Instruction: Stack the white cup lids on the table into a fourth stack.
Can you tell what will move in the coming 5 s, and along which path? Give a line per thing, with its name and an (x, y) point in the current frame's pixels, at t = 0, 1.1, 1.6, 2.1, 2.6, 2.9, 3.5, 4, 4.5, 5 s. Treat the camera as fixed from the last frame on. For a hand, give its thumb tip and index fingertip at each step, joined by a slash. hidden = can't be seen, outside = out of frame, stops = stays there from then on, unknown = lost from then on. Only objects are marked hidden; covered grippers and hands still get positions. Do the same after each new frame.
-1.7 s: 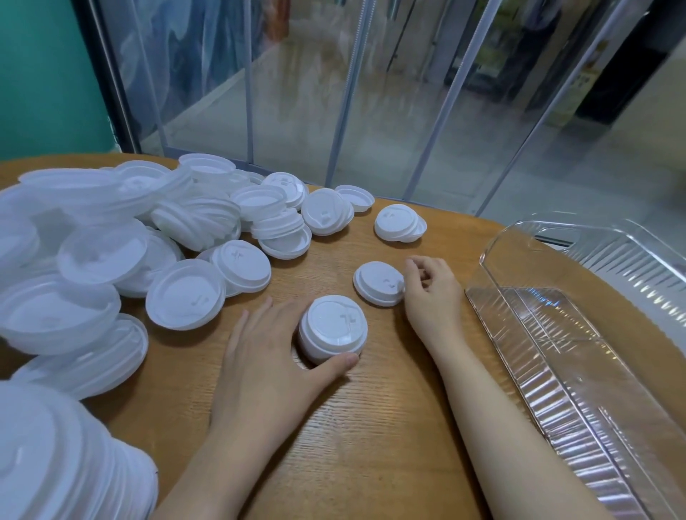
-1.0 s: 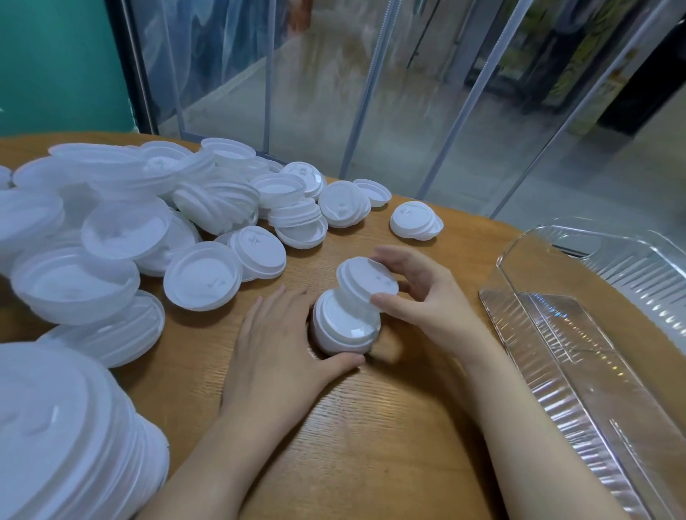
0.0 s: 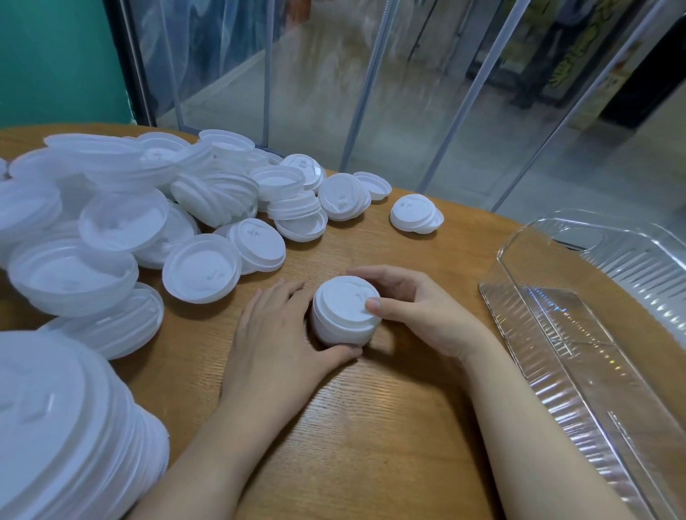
white cup lid: (413, 211) (414, 211) (415, 198) (363, 294) (352, 301) stops
white cup lid: hidden hidden hidden (421, 220) (421, 220) (421, 220) (421, 220) (411, 223) (394, 263) (411, 287)
white cup lid: hidden hidden hidden (421, 215) (421, 215) (421, 215) (421, 215) (413, 219) (392, 266) (411, 294)
right hand: (363, 305)/(351, 274) (400, 223)/(437, 197) (401, 204)/(429, 181) (361, 313)/(371, 265) (344, 326)/(353, 273) (344, 328)/(349, 275) (420, 235)/(444, 215) (408, 236)/(413, 231) (391, 281)/(398, 285) (431, 266)/(427, 270)

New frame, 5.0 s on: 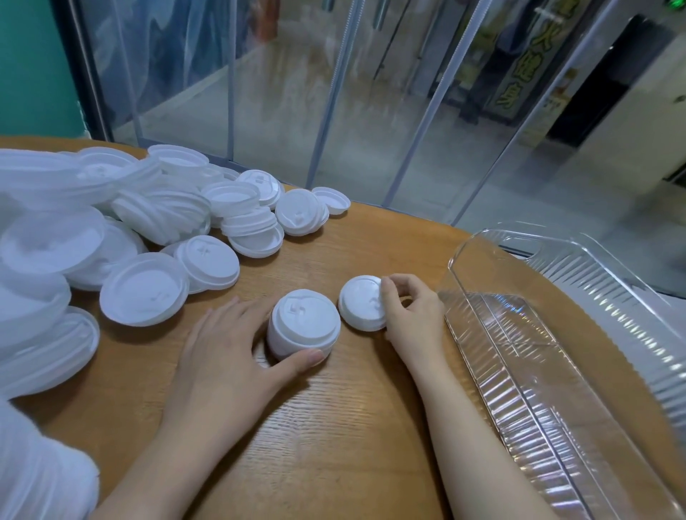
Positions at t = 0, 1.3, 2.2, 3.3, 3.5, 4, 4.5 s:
white cup lid: (364, 300) (321, 308) (298, 316) (290, 320) hidden hidden hidden
white cup lid: (364, 308) (354, 325) (354, 325) (328, 297) (312, 308) (304, 310) (304, 312)
left hand: (322, 355)/(291, 293) (316, 353)/(288, 291) (320, 353)/(277, 276) (317, 349)/(284, 290) (322, 353)/(284, 288) (321, 356)/(283, 287) (312, 354)/(282, 275)
right hand: (386, 278)/(382, 282) (321, 335)/(330, 284) (316, 324)/(312, 306) (333, 317)/(342, 278) (316, 331)/(325, 285) (312, 323)/(313, 288) (312, 324)/(313, 291)

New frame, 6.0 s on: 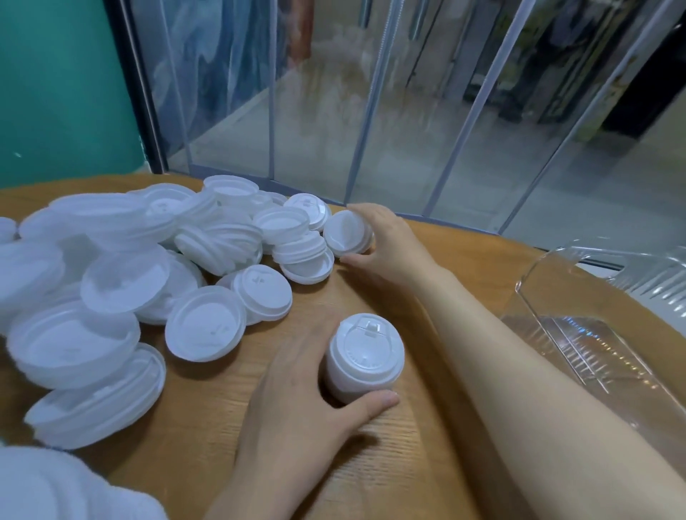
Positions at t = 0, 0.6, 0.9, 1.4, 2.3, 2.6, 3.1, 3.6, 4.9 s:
white cup lid: (346, 232) (389, 236) (385, 315) (374, 344) (369, 348) (370, 349) (370, 349) (370, 349) hidden
white cup lid: hidden (348, 235) (348, 235) (348, 235) (348, 235) (348, 235) (346, 233) (349, 237) (369, 347)
left hand: (401, 414)/(361, 319) (392, 402)/(354, 315) (392, 398)/(357, 314) (388, 401)/(356, 325) (394, 399)/(355, 315) (396, 399)/(360, 319) (395, 395)/(356, 324) (394, 392)/(355, 320) (394, 400)/(355, 321)
right hand: (342, 256)/(350, 208) (381, 259)/(407, 216) (386, 344)/(398, 297) (379, 366)/(380, 314) (384, 358)/(375, 324) (403, 274)/(402, 247) (345, 259)/(349, 207) (338, 257)/(347, 217) (372, 385)/(373, 313)

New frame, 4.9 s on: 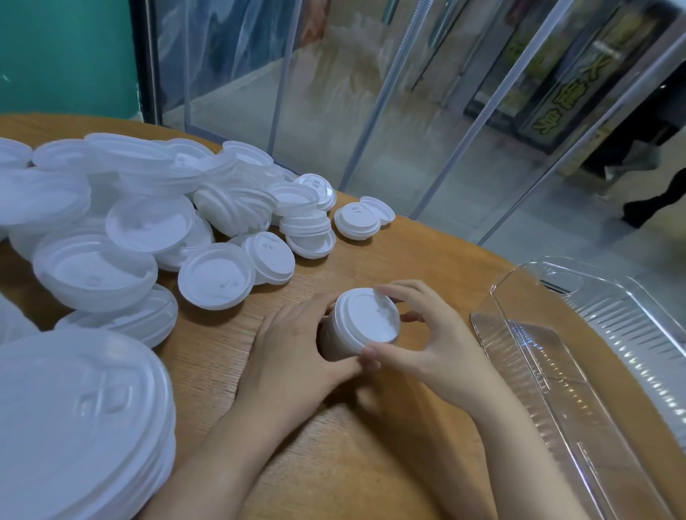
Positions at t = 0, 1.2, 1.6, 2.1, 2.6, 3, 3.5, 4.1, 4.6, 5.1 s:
white cup lid: (357, 218) (357, 218) (360, 218) (422, 241) (386, 308) (371, 318) stops
white cup lid: hidden hidden hidden (361, 232) (361, 232) (361, 232) (361, 232) (364, 239) (389, 248) (375, 262)
left hand: (381, 364)/(355, 295) (388, 365)/(360, 286) (386, 360)/(360, 286) (386, 361)/(366, 290) (383, 364)/(362, 288) (381, 365)/(364, 300) (386, 369)/(367, 292) stops
right hand: (366, 348)/(372, 290) (356, 237)/(381, 209) (350, 229)/(373, 208) (420, 255)/(427, 235) (393, 330)/(389, 286) (380, 342)/(375, 294) (390, 268)/(394, 254) (363, 261)/(368, 249) (388, 250)/(401, 234) (388, 256)/(386, 249)

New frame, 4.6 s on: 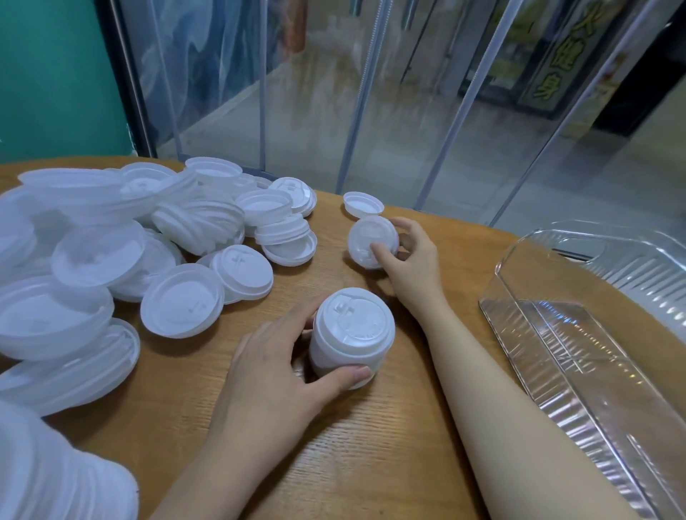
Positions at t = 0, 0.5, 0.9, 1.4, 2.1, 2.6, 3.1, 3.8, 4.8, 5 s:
white cup lid: (373, 241) (364, 259) (369, 252) (375, 304) (356, 318) stops
white cup lid: (363, 205) (363, 205) (363, 205) (363, 205) (363, 205) (363, 205) (363, 205) (376, 228) (392, 299) (394, 301)
left hand: (371, 381)/(344, 295) (370, 380)/(343, 296) (370, 380)/(342, 295) (366, 376)/(339, 293) (367, 374)/(338, 295) (367, 377)/(328, 280) (364, 370)/(328, 277) (367, 369)/(336, 284) (370, 377)/(344, 290) (369, 374)/(343, 291)
right hand: (375, 244)/(387, 224) (378, 250)/(376, 243) (353, 258)/(377, 244) (378, 335)/(379, 279) (352, 357)/(355, 293) (369, 327)/(357, 291) (367, 238)/(375, 218) (377, 243)/(379, 255) (381, 314)/(400, 282) (378, 319)/(394, 286)

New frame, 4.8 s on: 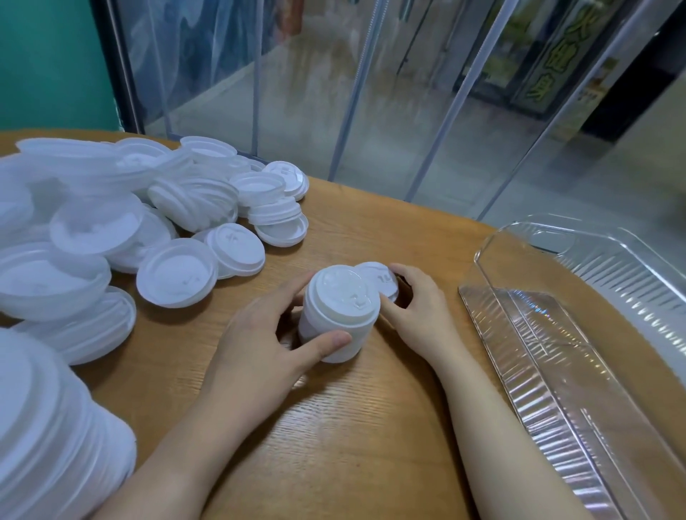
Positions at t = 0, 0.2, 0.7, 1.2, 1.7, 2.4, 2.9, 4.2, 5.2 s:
white cup lid: (377, 281) (379, 282) (357, 282) (344, 292) (332, 290) (304, 281) (304, 281) (304, 281) hidden
white cup lid: (258, 188) (258, 188) (258, 188) (258, 188) (258, 188) (258, 188) (255, 186) (366, 282) (330, 272)
white cup lid: hidden hidden hidden hidden hidden hidden (248, 180) (368, 293) (368, 293)
left hand: (353, 344)/(333, 267) (353, 343)/(331, 267) (350, 344)/(333, 270) (346, 345)/(331, 278) (349, 355)/(319, 279) (336, 350)/(298, 278) (322, 336)/(273, 271) (331, 338)/(292, 276) (335, 337)/(305, 278)
right hand: (366, 295)/(386, 267) (363, 298)/(380, 270) (360, 313)/(359, 257) (343, 325)/(342, 267) (335, 329)/(336, 266) (324, 259)/(322, 239) (278, 194)/(271, 188) (375, 274)/(385, 264) (335, 292)/(346, 245)

